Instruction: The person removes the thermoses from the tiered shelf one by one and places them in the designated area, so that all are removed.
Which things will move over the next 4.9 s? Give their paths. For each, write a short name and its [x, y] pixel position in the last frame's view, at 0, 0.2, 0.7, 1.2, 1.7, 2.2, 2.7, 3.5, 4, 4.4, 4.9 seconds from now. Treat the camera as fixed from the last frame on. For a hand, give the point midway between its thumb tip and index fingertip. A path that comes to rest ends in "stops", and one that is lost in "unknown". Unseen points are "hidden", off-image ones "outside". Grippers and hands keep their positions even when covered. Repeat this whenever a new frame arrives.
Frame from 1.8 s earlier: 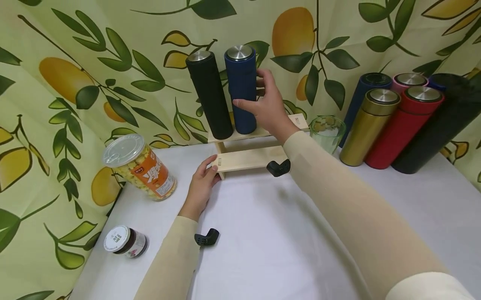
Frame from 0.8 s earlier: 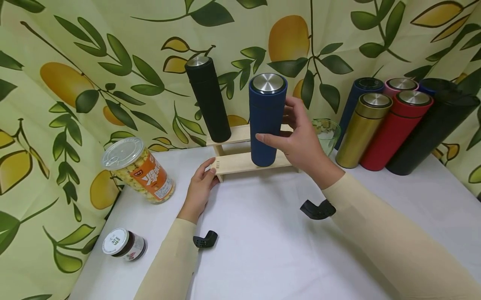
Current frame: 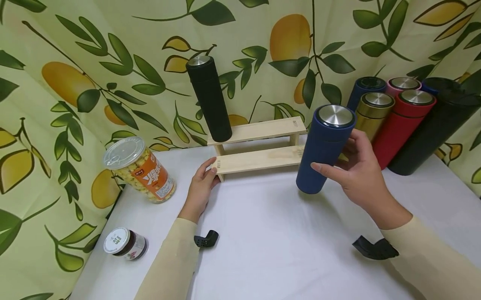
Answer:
navy blue thermos with steel cap: [324, 150] [342, 150] [369, 145] stops
right hand: [330, 146] [349, 145] [379, 140] [384, 141] [384, 142] [382, 142] [382, 141] [400, 134] [420, 127] [433, 124] [402, 135]

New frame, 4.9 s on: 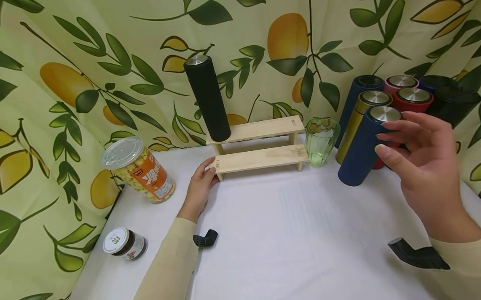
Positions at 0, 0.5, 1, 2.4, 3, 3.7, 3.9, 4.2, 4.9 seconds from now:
slim black thermos with steel cap: [208, 97] [208, 97] [208, 97] [208, 97] [208, 97] [212, 101] [214, 107] [222, 114] [249, 140]
right hand: [399, 132] [344, 131] [297, 116] [217, 97] [210, 90] [214, 96] [217, 102] [224, 112] [252, 139]

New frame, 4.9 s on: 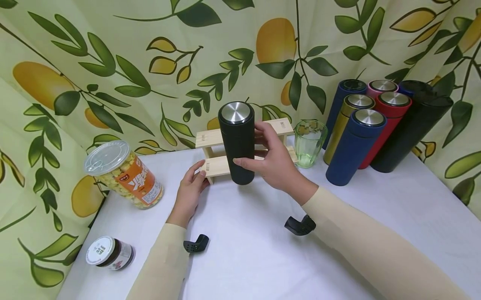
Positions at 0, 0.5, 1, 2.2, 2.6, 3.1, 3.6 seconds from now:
slim black thermos with steel cap: [239, 142] [267, 154] [304, 162] [386, 149] [397, 145] [394, 146] [388, 148]
right hand: [242, 141] [273, 155] [309, 163] [394, 147] [408, 141] [406, 142] [399, 145]

